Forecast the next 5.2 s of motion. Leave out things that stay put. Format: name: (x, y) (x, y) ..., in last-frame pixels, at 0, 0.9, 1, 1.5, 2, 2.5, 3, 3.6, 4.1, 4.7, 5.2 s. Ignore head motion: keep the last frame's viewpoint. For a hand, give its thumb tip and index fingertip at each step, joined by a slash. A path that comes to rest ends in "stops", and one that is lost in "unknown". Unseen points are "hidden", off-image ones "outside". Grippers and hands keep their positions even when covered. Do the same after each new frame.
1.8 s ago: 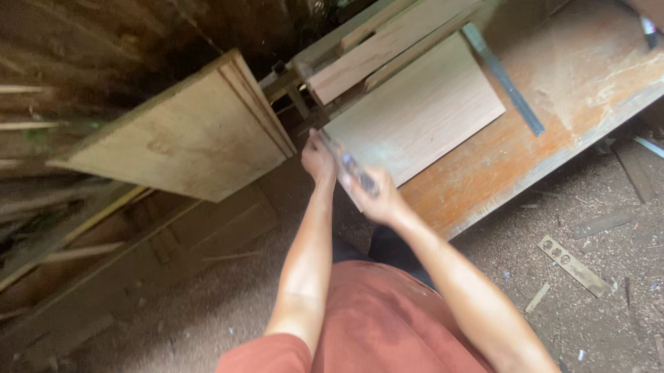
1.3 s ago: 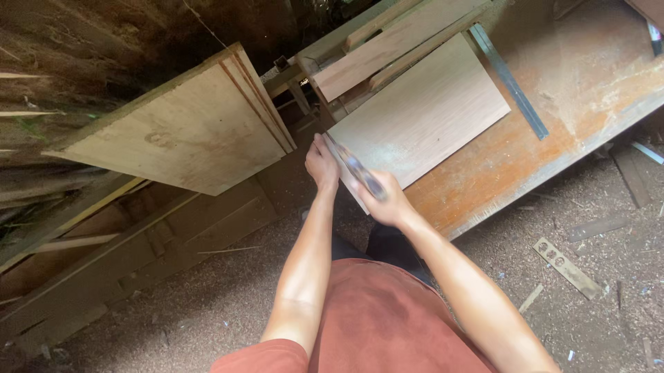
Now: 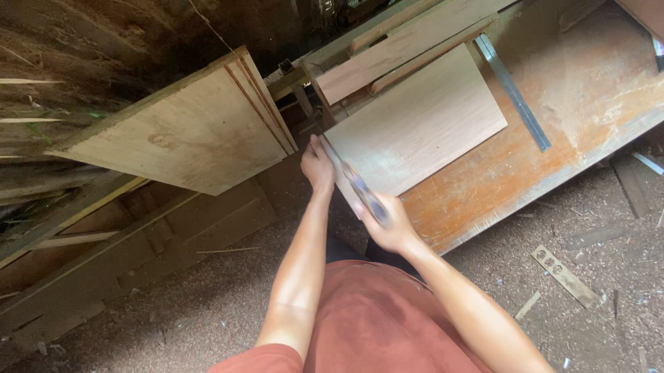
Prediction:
hand saw with worn wooden handle: (353, 178) (337, 149) (348, 169) (345, 159) (376, 206) (360, 180) (338, 144) (371, 200) (376, 207) (381, 206) (383, 205)
left hand: (314, 137)/(325, 145) (316, 131)/(327, 139) (314, 130)/(324, 137) (318, 135)/(326, 140) (315, 133)/(321, 138) (316, 130)/(327, 142) (320, 134)/(328, 141) (311, 131)/(320, 140) (309, 128)/(316, 134) (329, 161)/(323, 165) (347, 178)/(335, 172)
right hand: (359, 207)/(363, 210) (338, 168)/(347, 174) (349, 189)/(352, 192) (346, 178)/(352, 181) (382, 242)/(392, 248) (363, 209)/(371, 215) (340, 160)/(344, 167) (378, 233)/(390, 243) (387, 251)/(394, 257) (391, 245)/(393, 246) (395, 244)/(395, 244)

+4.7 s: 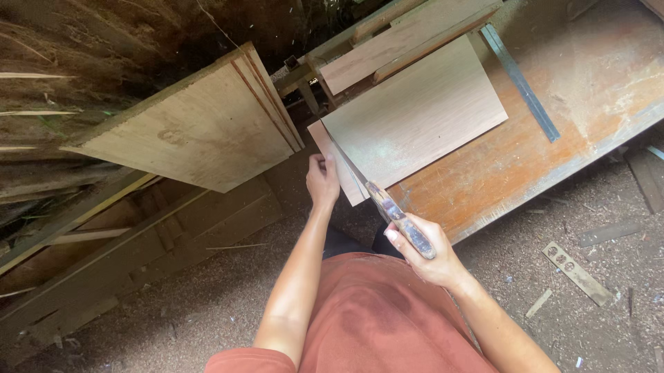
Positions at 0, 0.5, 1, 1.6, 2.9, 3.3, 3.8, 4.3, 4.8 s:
hand saw with worn wooden handle: (380, 197) (383, 196) (382, 198) (383, 199) (371, 202) (368, 201) (334, 147) (338, 148) (359, 179)
left hand: (330, 155)/(325, 160) (348, 171)/(337, 167) (324, 160)/(319, 158) (343, 179)/(345, 173) (312, 127)/(310, 130) (309, 124)/(315, 125) (308, 122)/(319, 133) (313, 124)/(323, 135) (314, 126)/(323, 131)
right hand: (390, 235)/(392, 237) (393, 235)/(394, 235) (394, 236)/(396, 238) (393, 236)/(393, 236) (369, 241)/(376, 242) (370, 240)/(377, 243) (331, 169)/(343, 177) (341, 176)/(350, 185) (363, 211)/(372, 219)

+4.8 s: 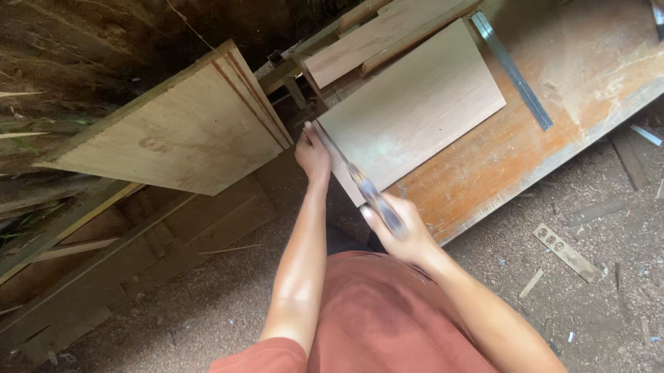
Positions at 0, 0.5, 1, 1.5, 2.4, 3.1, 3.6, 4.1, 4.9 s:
hand saw with worn wooden handle: (360, 179) (380, 211) (368, 203) (339, 162) (377, 209) (360, 210) (332, 147) (338, 150) (344, 181)
light rectangular plywood board: (411, 109) (409, 110) (401, 110) (409, 108) (402, 111) (399, 111) (404, 103) (409, 109) (397, 114)
left hand: (308, 124)/(317, 128) (306, 119)/(314, 126) (298, 117)/(312, 130) (302, 117)/(313, 124) (300, 123)/(310, 128) (296, 118)/(307, 122) (299, 120)/(311, 130) (306, 124)/(315, 131) (295, 122)/(311, 139)
right hand: (365, 212)/(375, 219) (388, 248)/(395, 252) (380, 244)/(390, 251) (341, 190)/(350, 198) (385, 248)/(396, 254) (368, 252)/(377, 256) (337, 173)/(347, 179) (343, 181)/(351, 184) (348, 204)/(355, 207)

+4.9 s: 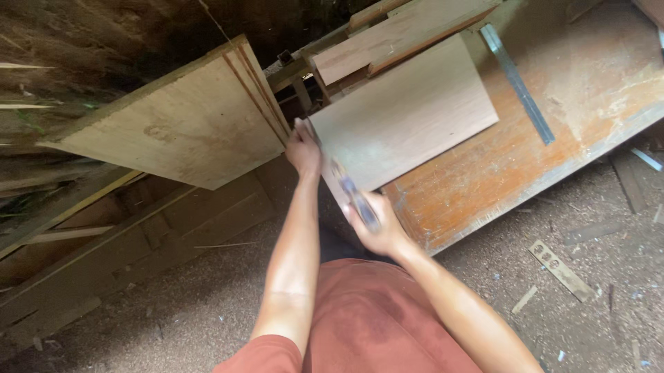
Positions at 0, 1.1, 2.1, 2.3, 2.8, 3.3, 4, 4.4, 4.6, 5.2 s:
hand saw with worn wooden handle: (344, 180) (334, 151) (361, 209) (365, 205) (365, 201) (335, 141) (324, 141) (350, 186) (329, 142) (332, 146)
left hand: (299, 120)/(313, 137) (306, 124)/(316, 137) (298, 120)/(310, 132) (298, 118)/(309, 129) (299, 112)/(311, 123) (302, 115)/(313, 127) (298, 115)/(309, 125) (294, 116)/(305, 122) (306, 122)/(317, 133) (307, 116)/(319, 131)
right hand: (347, 203)/(353, 207) (337, 179)/(346, 185) (366, 249)/(377, 257) (372, 244)/(383, 253) (371, 244)/(384, 252) (332, 162)/(342, 175) (323, 165)/(330, 174) (352, 216)/(363, 224) (329, 165)/(339, 174) (330, 170)/(341, 179)

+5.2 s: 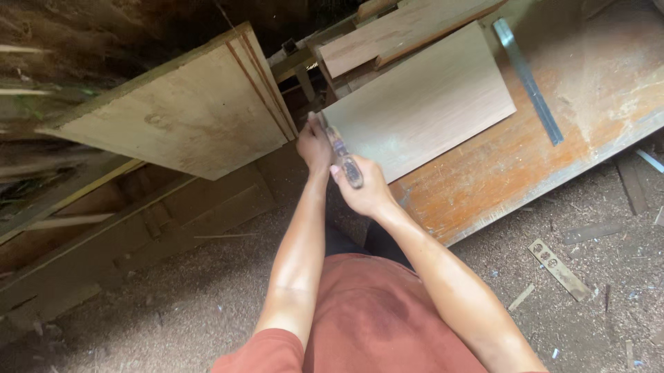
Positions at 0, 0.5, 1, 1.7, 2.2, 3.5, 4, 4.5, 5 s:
hand saw with worn wooden handle: (337, 144) (359, 179) (372, 211) (374, 208) (346, 156) (332, 160) (355, 156) (342, 158) (350, 182)
light rectangular plywood board: (416, 109) (413, 108) (402, 115) (408, 115) (414, 111) (408, 124) (414, 120) (410, 118) (408, 119)
left hand: (312, 113)/(323, 128) (310, 113)/(319, 126) (303, 111)/(312, 121) (306, 113)/(315, 120) (313, 132)/(322, 138) (316, 166)/(315, 164) (391, 182)/(355, 172) (366, 174)/(340, 170) (378, 201)/(353, 199)
right hand: (335, 169)/(346, 177) (358, 207)/(366, 212) (381, 251)/(389, 256) (381, 248)/(386, 251) (349, 187)/(358, 188) (394, 135)/(395, 93) (375, 138)/(369, 98) (375, 135)/(365, 99) (370, 141)/(360, 105)

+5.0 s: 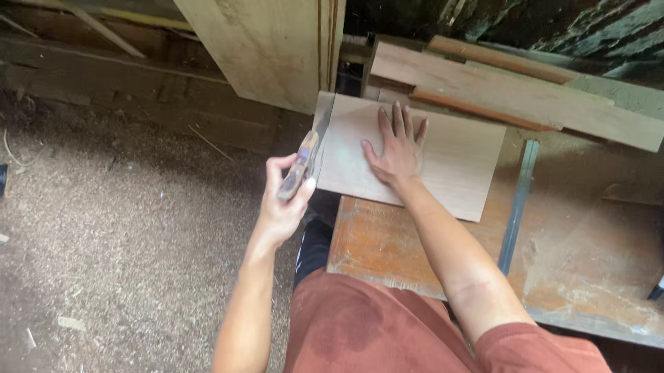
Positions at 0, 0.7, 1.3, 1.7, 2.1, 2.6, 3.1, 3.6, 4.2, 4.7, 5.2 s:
hand saw with worn wooden handle: (307, 148) (316, 145) (316, 147) (307, 164) (323, 124) (326, 123) (322, 131) (319, 146) (318, 157) (323, 151) (325, 159)
left hand: (313, 182)/(299, 164) (328, 167)/(311, 149) (326, 171)/(309, 150) (310, 203)/(295, 184) (331, 151)/(315, 132) (335, 148)/(319, 132) (332, 150)/(316, 134) (330, 173)/(312, 154) (327, 184)/(310, 164) (334, 181)/(316, 160) (332, 189)/(316, 169)
right hand: (362, 143)/(381, 109) (360, 148)/(383, 110) (356, 148)/(382, 108) (357, 148)/(382, 108) (357, 150)/(386, 108) (358, 150)/(386, 108) (360, 149)/(385, 107) (360, 149)/(388, 107) (358, 155)/(390, 111) (349, 130)/(369, 94) (356, 123)/(376, 106)

